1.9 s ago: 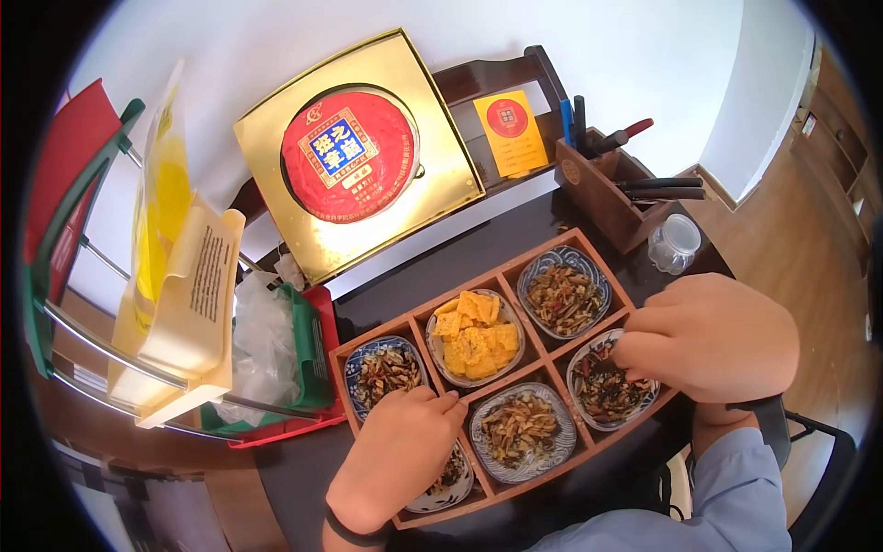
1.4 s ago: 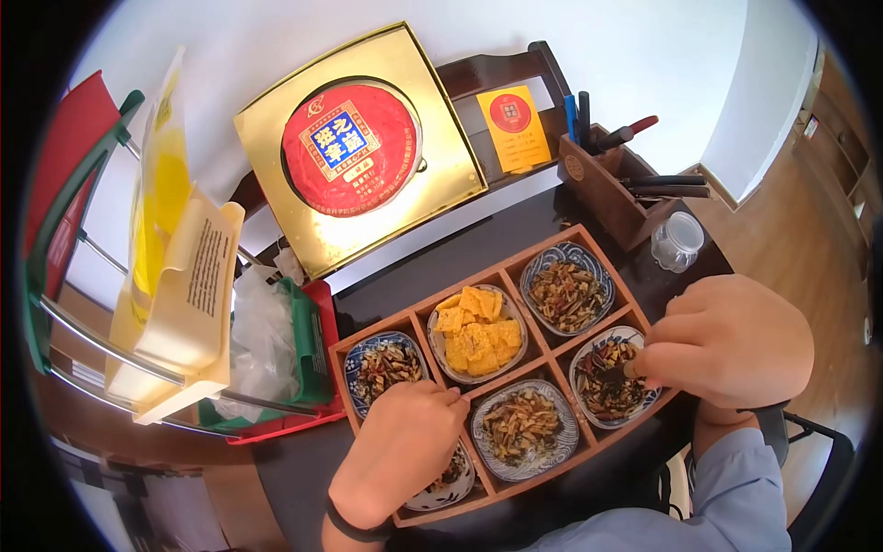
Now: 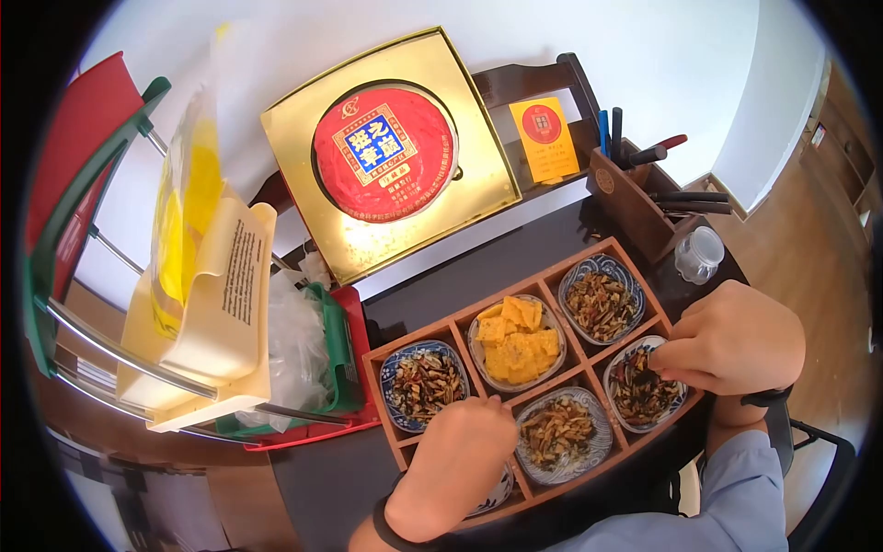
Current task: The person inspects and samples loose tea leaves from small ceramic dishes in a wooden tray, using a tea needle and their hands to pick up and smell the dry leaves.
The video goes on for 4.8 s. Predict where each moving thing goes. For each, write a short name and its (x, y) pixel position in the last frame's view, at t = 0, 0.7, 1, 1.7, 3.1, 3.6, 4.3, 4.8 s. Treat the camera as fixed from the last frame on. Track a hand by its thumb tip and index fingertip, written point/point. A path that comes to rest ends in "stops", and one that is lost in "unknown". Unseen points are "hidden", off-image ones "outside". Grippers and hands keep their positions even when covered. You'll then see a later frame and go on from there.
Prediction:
dark wooden tea needle: (640, 373) (651, 374) (665, 370) (650, 367) (654, 362) (647, 360) (655, 363) (666, 374)
left hand: (491, 434)/(498, 416) (492, 434)/(499, 415) (491, 437)/(498, 417) (495, 434)/(503, 413) (498, 429)/(497, 422) (498, 429)/(500, 419) (491, 436)/(500, 417) (491, 440)/(515, 408)
right hand: (669, 375)/(666, 362) (675, 371)/(679, 356) (685, 366)/(690, 352) (680, 375)/(688, 359) (673, 366)/(687, 341) (676, 368)/(688, 344) (685, 369)/(688, 353) (690, 371)/(679, 354)

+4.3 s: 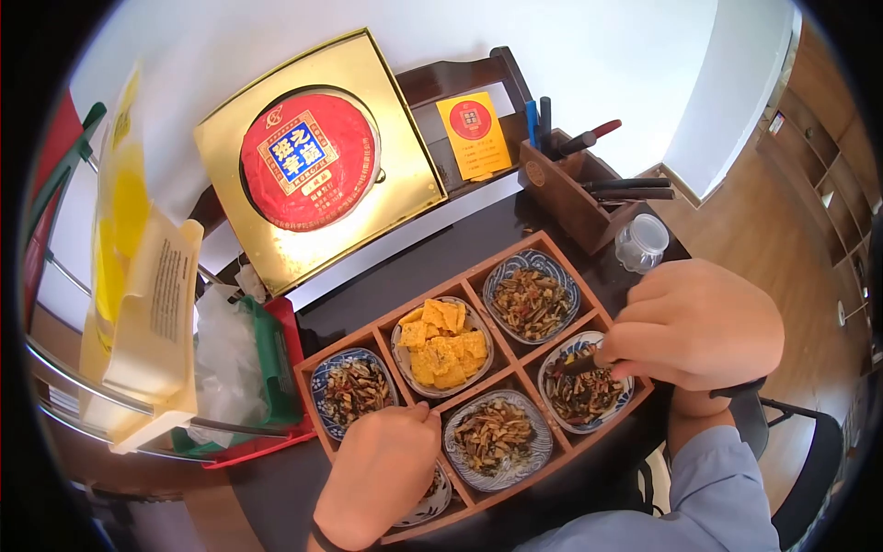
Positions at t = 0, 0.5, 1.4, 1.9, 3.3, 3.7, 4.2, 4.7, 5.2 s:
dark wooden tea needle: (581, 364) (596, 375) hidden hidden hidden hidden hidden hidden (600, 369)
left hand: (420, 444)/(428, 424) (415, 449)/(437, 416) (460, 458)/(511, 405) (433, 470)/(467, 429) (418, 481)/(436, 441) (398, 486)/(423, 446) (402, 480)/(425, 448) (403, 474)/(428, 444) (396, 480)/(419, 445)
right hand: (618, 370)/(619, 352) (626, 371)/(611, 353) (623, 375)/(617, 358) (610, 391)/(591, 375) (606, 379)/(600, 365) (608, 374)/(589, 360) (614, 369)/(603, 355) (599, 376)/(569, 366) (622, 366)/(607, 349)

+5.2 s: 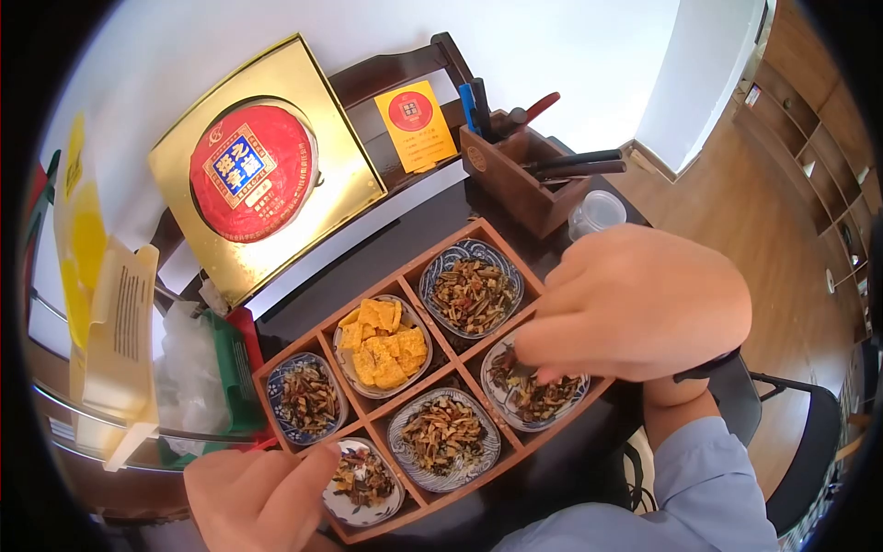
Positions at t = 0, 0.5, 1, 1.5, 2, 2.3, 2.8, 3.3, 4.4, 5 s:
dark wooden tea needle: (523, 370) (510, 356) (522, 359) hidden hidden hidden (523, 365) hidden (496, 283) (479, 311)
left hand: (313, 482)/(324, 449) (307, 482)/(325, 446) (309, 479)/(321, 443) (318, 475)/(330, 444) (325, 467)/(333, 438) (327, 465)/(339, 437) (328, 475)/(337, 441) (328, 474)/(341, 442) (313, 385)/(319, 354) (468, 223)/(465, 150)
right hand: (551, 366)/(529, 347) (538, 349)/(541, 325) (545, 354)/(551, 329) (559, 382)/(556, 364) (556, 367)/(531, 364) (566, 358)/(536, 348) (564, 353)/(537, 336) (543, 361)/(534, 347) (472, 256)/(474, 235) (405, 270)/(428, 285)

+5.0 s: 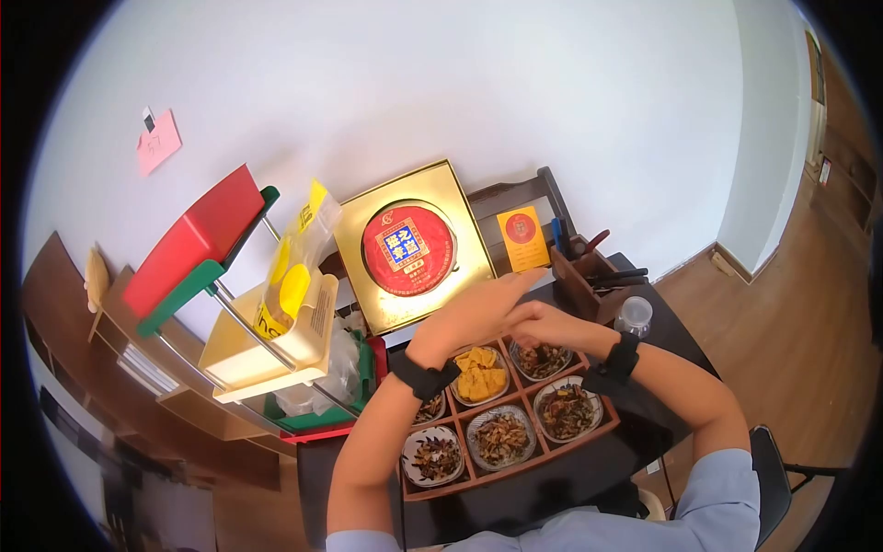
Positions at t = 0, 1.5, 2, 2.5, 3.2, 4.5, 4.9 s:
dark wooden tea needle: (537, 355) (535, 340) (537, 348) (536, 339) (540, 333) (539, 337) (543, 341)
left hand: (535, 308)/(540, 273) (563, 293)/(556, 295) (563, 296)/(561, 301) (567, 290)/(563, 296) (570, 286)/(566, 291) (563, 290)/(562, 298) (563, 294)/(562, 300)
right hand: (503, 327)/(514, 337) (511, 301)/(526, 314) (514, 307)/(527, 320) (513, 298)/(527, 312) (518, 309)/(524, 313) stops

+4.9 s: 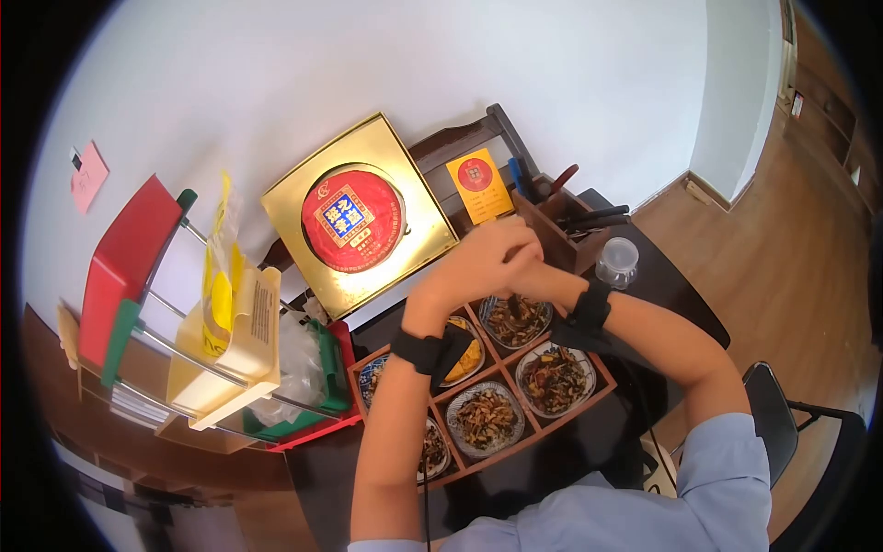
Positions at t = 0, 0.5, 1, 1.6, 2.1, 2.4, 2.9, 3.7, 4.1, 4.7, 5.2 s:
left hand: (530, 249)/(531, 256) (523, 242)/(523, 249) (521, 244)/(525, 251) (523, 240)/(526, 248) (518, 242)/(522, 250) (517, 247)/(519, 254) (517, 243)/(519, 251) (510, 244)/(513, 253) (513, 241)/(517, 252) (504, 244)/(509, 252) (516, 237)/(520, 242)

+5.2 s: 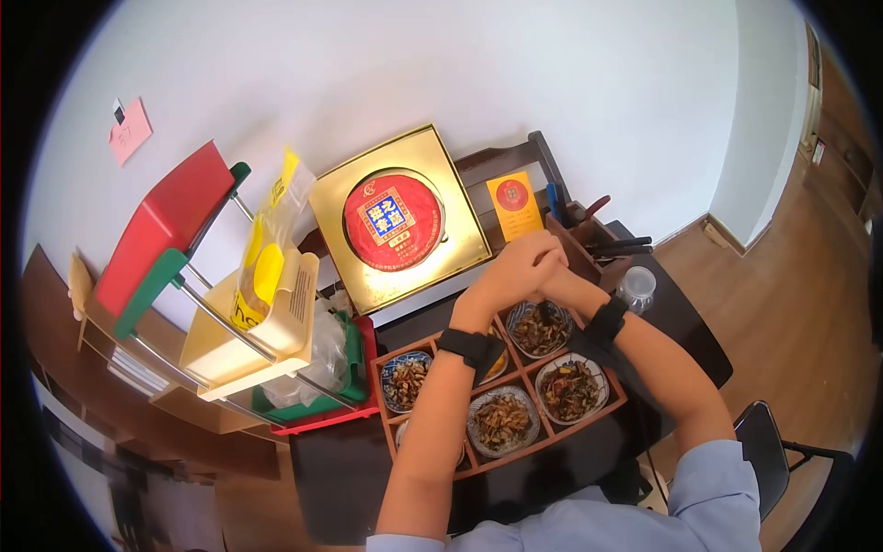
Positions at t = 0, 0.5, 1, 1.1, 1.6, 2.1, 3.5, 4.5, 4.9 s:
dark wooden tea needle: (542, 313) (546, 309) (545, 323) (543, 322) (550, 317) (553, 323) (547, 324) (544, 326) (540, 332)
left hand: (553, 253)/(555, 259) (565, 246)/(564, 255) (562, 256)/(562, 266) (561, 258)/(560, 267) (573, 259)/(570, 266) (571, 268)/(571, 273) (570, 270)/(570, 277) (563, 272)/(565, 278) (563, 277)/(562, 282)
right hand: (508, 275)/(516, 279) (514, 267)/(529, 274) (512, 273)/(518, 281) (513, 276)/(522, 285) (520, 286)/(526, 289) (519, 287)/(531, 295) (513, 278)/(530, 291) (512, 288)/(517, 290) (510, 291)/(522, 299)

